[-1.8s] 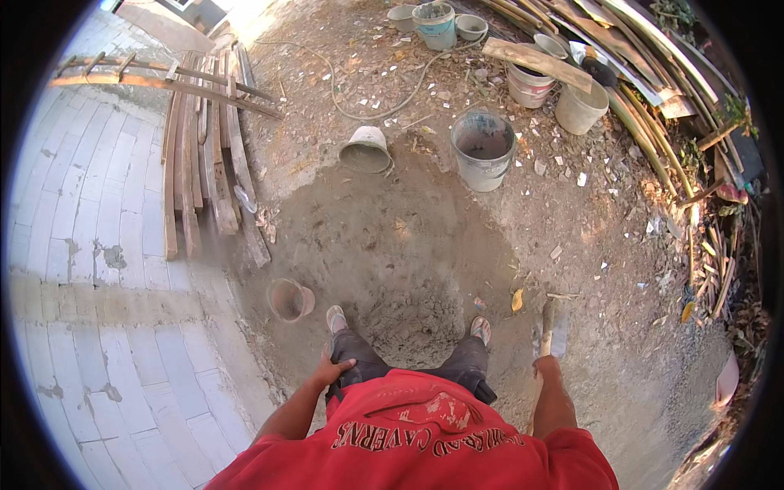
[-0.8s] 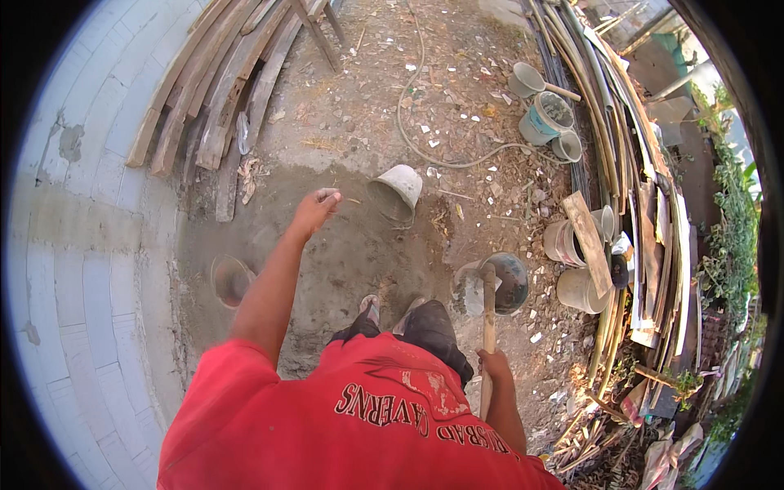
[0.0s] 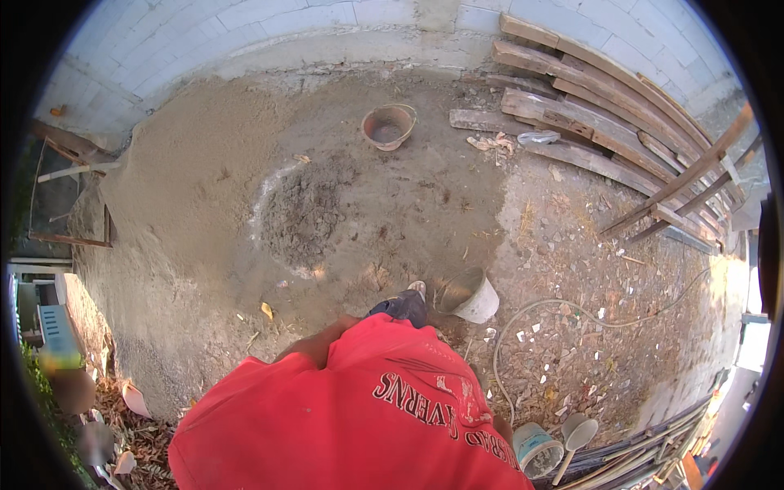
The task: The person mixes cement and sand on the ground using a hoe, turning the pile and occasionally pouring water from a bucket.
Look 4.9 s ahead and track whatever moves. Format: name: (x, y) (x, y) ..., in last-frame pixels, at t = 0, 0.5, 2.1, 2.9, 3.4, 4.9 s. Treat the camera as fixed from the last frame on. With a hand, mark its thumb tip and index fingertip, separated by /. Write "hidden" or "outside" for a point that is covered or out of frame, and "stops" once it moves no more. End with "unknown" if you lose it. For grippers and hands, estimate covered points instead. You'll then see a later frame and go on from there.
left hand: (364, 324)/(359, 322) (419, 233)/(416, 237) (439, 290)/(433, 294) (462, 283)/(451, 285) (431, 325)/(429, 326) (434, 334)/(433, 332)
right hand: (480, 421)/(487, 431) (512, 432)/(519, 440) (563, 380)/(569, 388) (582, 247)/(589, 251) (574, 258)/(584, 259) (556, 249)/(571, 248)

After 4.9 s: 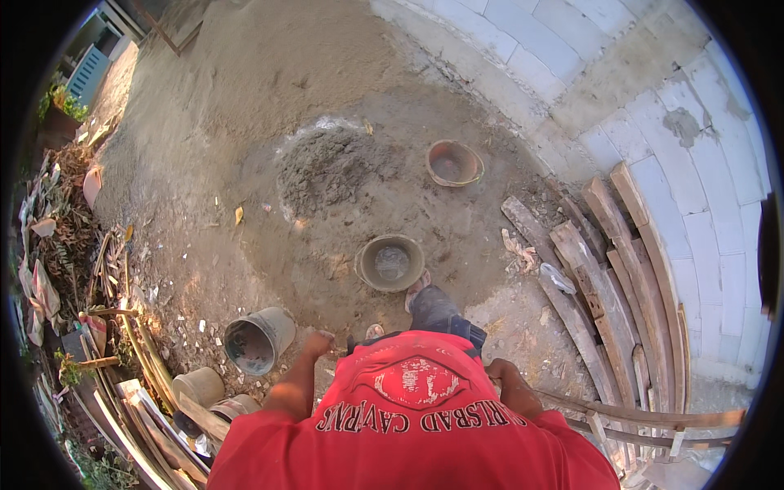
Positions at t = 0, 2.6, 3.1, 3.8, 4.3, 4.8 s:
wooden-handled hoe: hidden (427, 148) (364, 113) (357, 158) (357, 169) (344, 163)
right hand: (486, 370)/(498, 380) (422, 166)/(436, 170) (357, 118)/(362, 124) (352, 172)/(357, 174) (344, 181)/(351, 180) (341, 174)/(347, 176)

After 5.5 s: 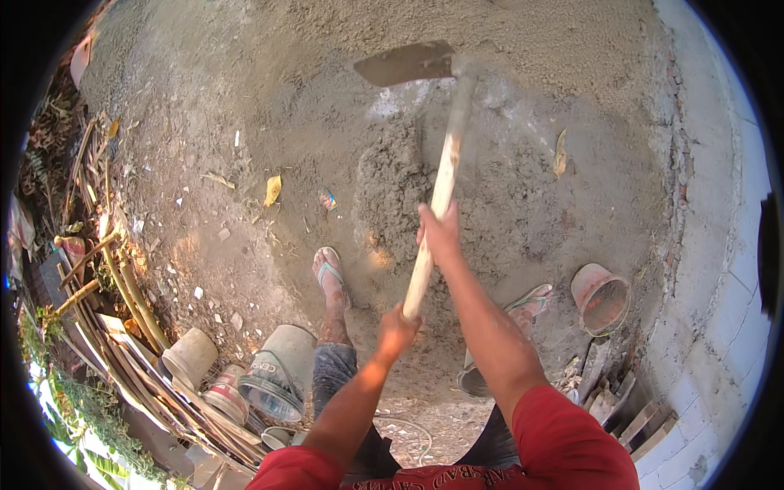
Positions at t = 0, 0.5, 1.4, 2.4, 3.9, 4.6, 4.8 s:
wooden-handled hoe: (448, 165) (448, 224) (400, 192) (562, 188) (500, 313) (552, 176) (534, 238)
left hand: (420, 324)/(408, 313) (450, 364)/(442, 365) (453, 322)/(448, 332) (526, 318)/(512, 308) (398, 386)/(392, 376) (483, 285)/(477, 271) (467, 345)/(457, 335)
right hand: (421, 211)/(432, 208) (439, 247)/(447, 249) (392, 210)/(401, 208) (544, 204)/(544, 204) (468, 313)/(465, 318) (527, 185)/(523, 193) (501, 244)/(495, 251)

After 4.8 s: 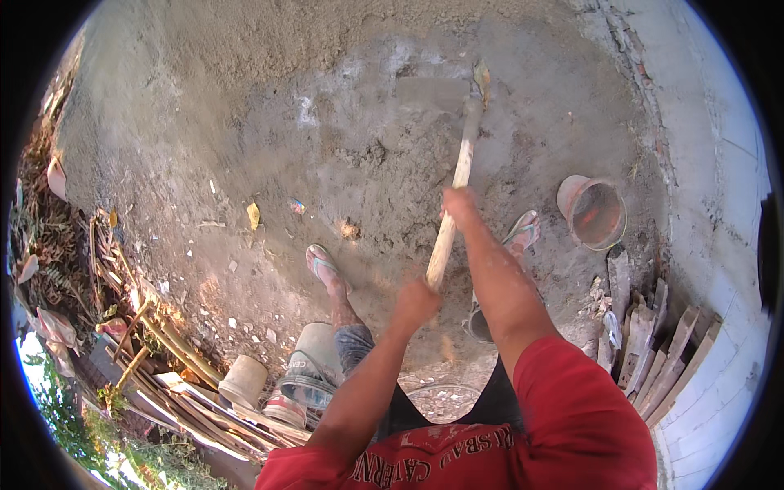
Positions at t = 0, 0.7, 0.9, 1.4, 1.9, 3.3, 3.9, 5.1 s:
wooden-handled hoe: (462, 171) (457, 285) (406, 290) (211, 338) (221, 358) (444, 293) (457, 298) (457, 253)
left hand: (425, 292)/(417, 285) (388, 406)/(381, 390) (358, 417)/(354, 404) (232, 345)/(229, 349) (226, 364)/(223, 371) (407, 308)/(386, 310) (409, 311)/(394, 309) (358, 322)/(345, 299)
right hand: (437, 189)/(436, 198) (471, 270)/(477, 268) (647, 280)/(645, 280) (452, 434)/(443, 422) (431, 415)/(427, 407) (420, 456)/(424, 436) (422, 444)/(421, 436) (459, 228)/(455, 236)

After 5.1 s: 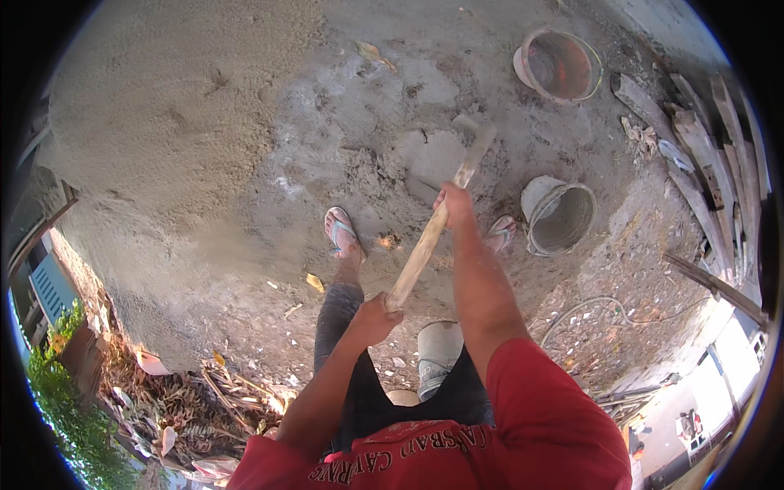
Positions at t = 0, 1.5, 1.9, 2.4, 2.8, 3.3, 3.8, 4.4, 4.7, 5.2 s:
wooden-handled hoe: (451, 198) (562, 287) (435, 278) (458, 196) (468, 224) (283, 271) (234, 236) (211, 238) stops
large white and teal water bucket: (439, 358) (439, 358) (439, 358) (439, 358) (443, 367) (446, 376) (446, 366) (411, 309) (355, 277) (327, 280)
left hand: (406, 309)/(389, 298) (460, 344)/(460, 322) (391, 411)/(374, 399) (414, 342)/(405, 331) (380, 371)/(368, 358) (287, 351)/(280, 350) (226, 289)/(215, 272) (316, 296)/(312, 291) (237, 263)/(244, 257) (225, 281)/(233, 283)
right hand: (444, 176)/(446, 184) (574, 266)/(572, 270) (423, 275)/(424, 278) (435, 209)/(437, 212) (478, 280)/(472, 274) (460, 393)/(467, 395) (434, 373)/(438, 374) (395, 387)/(404, 376) (370, 370)/(374, 347) (369, 297)/(374, 276)

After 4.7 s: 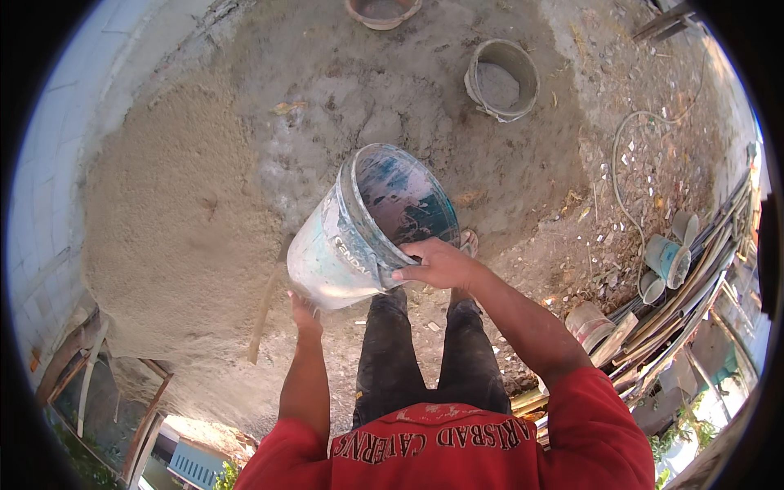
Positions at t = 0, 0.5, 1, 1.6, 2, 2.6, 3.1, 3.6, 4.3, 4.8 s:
wooden-handled hoe: (268, 292) (268, 292) (268, 292) (295, 270) (279, 284) (314, 274) (399, 181) (433, 192) (422, 210) (419, 195)
large white and teal water bucket: (372, 229) (349, 243) (389, 225) (561, 243) (570, 246) (568, 229) stops
left hand: (294, 289)/(305, 288) (287, 302)/(300, 307) (301, 304)/(287, 299) (294, 306)/(278, 294) (270, 344)/(259, 344) (339, 363)/(334, 365) (467, 283)/(457, 287) (471, 276)/(464, 275) (505, 276)/(502, 280) (485, 259)/(481, 263)
right hand: (403, 275)/(405, 261) (378, 228)/(383, 217) (405, 282)/(410, 265) (557, 260)/(565, 261) (561, 257)/(570, 258) (400, 243)/(409, 232) (374, 178)/(385, 180) (408, 183)/(414, 186) (398, 216)/(411, 206) (398, 194)/(405, 194)

